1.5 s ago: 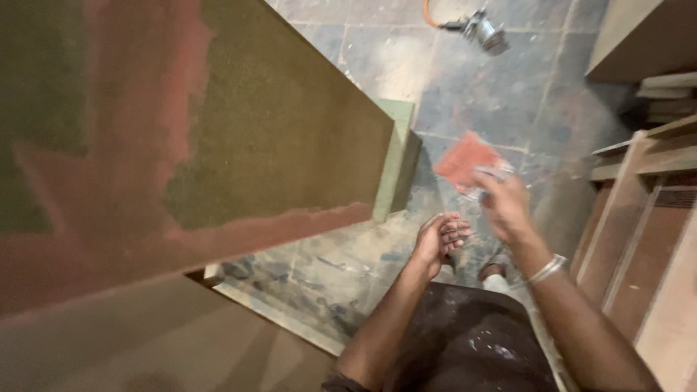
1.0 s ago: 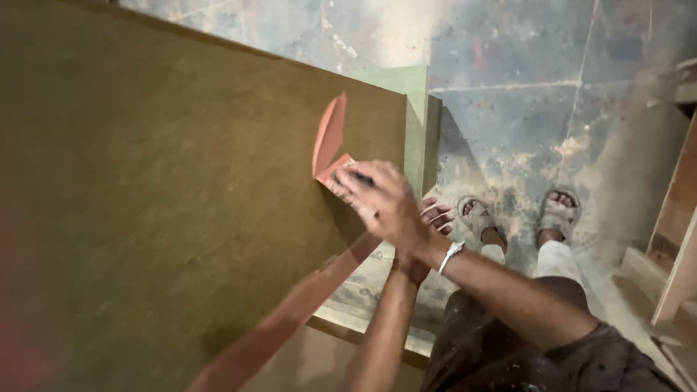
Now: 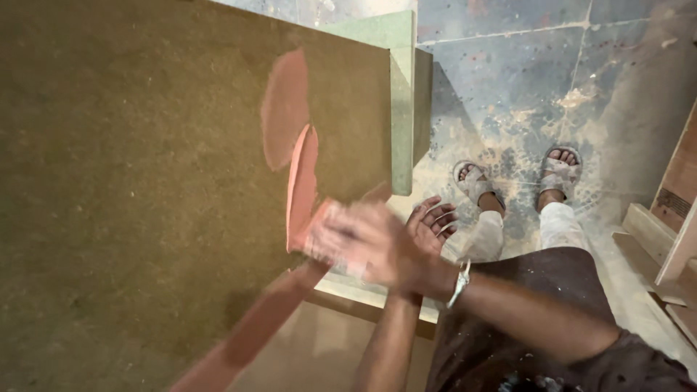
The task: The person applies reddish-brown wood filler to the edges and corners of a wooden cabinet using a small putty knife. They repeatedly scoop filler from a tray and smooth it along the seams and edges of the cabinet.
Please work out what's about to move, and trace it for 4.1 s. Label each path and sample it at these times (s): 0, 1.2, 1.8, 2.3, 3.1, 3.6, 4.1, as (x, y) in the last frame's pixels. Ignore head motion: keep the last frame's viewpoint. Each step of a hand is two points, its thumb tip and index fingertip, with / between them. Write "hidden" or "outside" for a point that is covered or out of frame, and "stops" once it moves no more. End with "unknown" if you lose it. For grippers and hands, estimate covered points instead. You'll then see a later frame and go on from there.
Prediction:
small flat putty knife coated in reddish filler: (320, 231) (437, 229) (475, 201) (461, 179) (465, 153) (488, 143) (458, 111)
left hand: (420, 208)/(438, 198) (493, 213)/(507, 201) (485, 228)/(498, 219) (490, 231)/(501, 228) (501, 222)/(510, 216) (506, 228)/(517, 220) (509, 228)/(520, 222)
right hand: (347, 239)/(324, 216) (449, 251)/(436, 225) (486, 210)/(482, 207) (467, 182)/(463, 189) (472, 163)/(471, 170) (494, 143)/(485, 150) (464, 112)/(464, 117)

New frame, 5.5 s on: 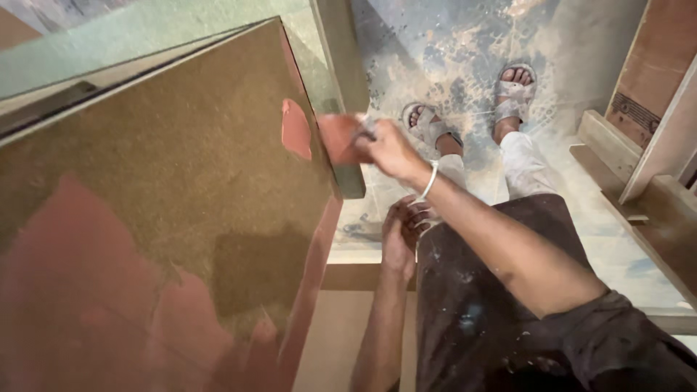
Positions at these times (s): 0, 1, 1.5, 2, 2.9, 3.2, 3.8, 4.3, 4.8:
small flat putty knife coated in reddish filler: (344, 138) (320, 132) (237, 105) (300, 54) (238, 133) (98, 204) (106, 308) (302, 76) (146, 135)
left hand: (400, 206)/(412, 198) (401, 216)/(411, 204) (390, 207)/(406, 199) (381, 207)/(395, 203) (377, 199)/(384, 188) (374, 205)/(379, 189) (375, 193)/(381, 176) (363, 211)/(371, 194) (368, 212)/(374, 201)
right hand: (359, 137)/(351, 135) (332, 144)/(311, 126) (256, 140)/(232, 105) (303, 66)/(302, 72) (242, 138)/(224, 136) (134, 224)/(76, 204) (155, 315)/(94, 302) (310, 84)/(303, 89) (193, 167)/(137, 148)

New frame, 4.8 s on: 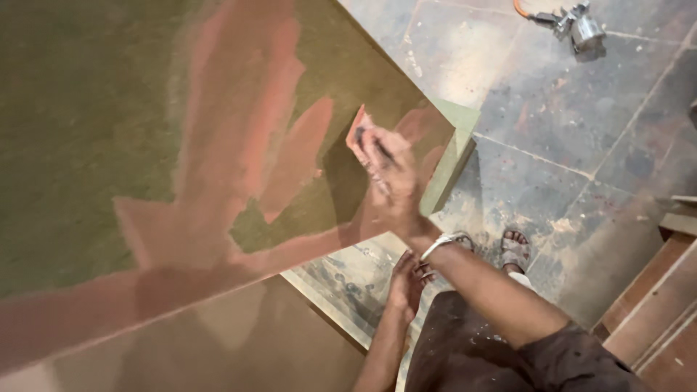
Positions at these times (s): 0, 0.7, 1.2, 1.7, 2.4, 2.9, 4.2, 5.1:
small flat putty knife coated in reddish filler: (363, 139) (312, 205) outside outside outside outside outside (143, 123)
left hand: (414, 255)/(420, 250) (419, 243)/(429, 238) (622, 266)/(630, 269) outside outside outside (292, 201)/(332, 169) (301, 182)/(338, 159)
right hand: (369, 171)/(358, 145) (349, 216)/(330, 190) outside outside outside outside (181, 56)/(96, 1) (183, 127)/(108, 91)

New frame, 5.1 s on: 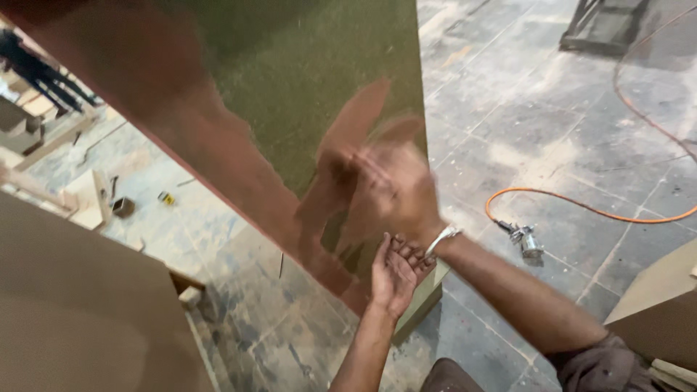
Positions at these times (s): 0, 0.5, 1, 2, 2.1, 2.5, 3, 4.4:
small flat putty knife coated in reddish filler: (363, 169) outside outside (337, 9) outside (225, 84) (300, 130) (635, 318)
left hand: (383, 239)/(413, 234) (393, 240)/(421, 236) (398, 249)/(422, 245) (381, 249)/(402, 248) (379, 250)/(400, 250) (374, 250)/(395, 251) (369, 251)/(390, 250) (502, 310)/(520, 322)
right hand: (376, 177)/(362, 151) (431, 0)/outside unknown

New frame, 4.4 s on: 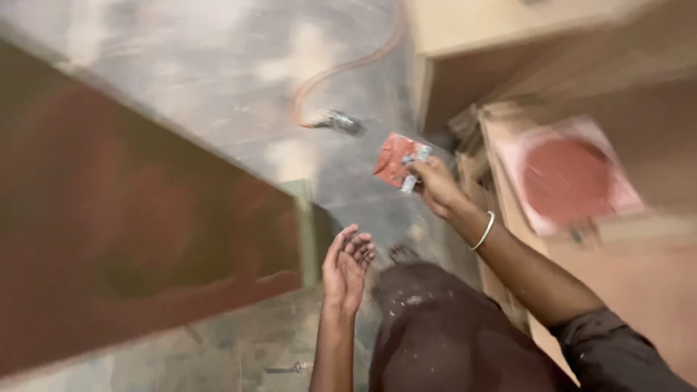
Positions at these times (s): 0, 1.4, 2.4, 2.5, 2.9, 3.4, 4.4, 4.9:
small flat putty knife coated in reddish filler: (401, 162) (566, 203) (363, 118) (295, 92) hidden hidden hidden hidden
left hand: (341, 241)/(358, 234) (519, 231)/(526, 239) (330, 193)/(361, 179) (295, 198)/(331, 176) outside outside outside outside
right hand: (411, 166)/(407, 166) (564, 203)/(565, 195) (377, 124)/(369, 96) (303, 102)/(289, 69) unknown

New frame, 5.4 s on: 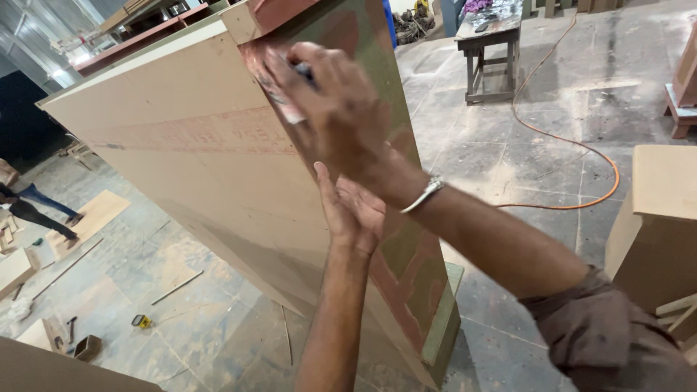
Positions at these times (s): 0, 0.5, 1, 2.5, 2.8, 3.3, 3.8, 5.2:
small flat putty knife coated in reddish filler: (272, 78) (272, 44) outside outside outside outside outside outside
left hand: (314, 162)/(360, 145) (326, 167)/(374, 150) (337, 171)/(386, 157) (365, 169)/(412, 157) (365, 165)/(411, 153) (401, 131)/(449, 120) (401, 136)/(446, 127) (390, 134)/(434, 122)
right hand: (296, 83)/(284, 43) (300, 68)/(274, 35) (387, 1)/outside outside outside outside outside outside

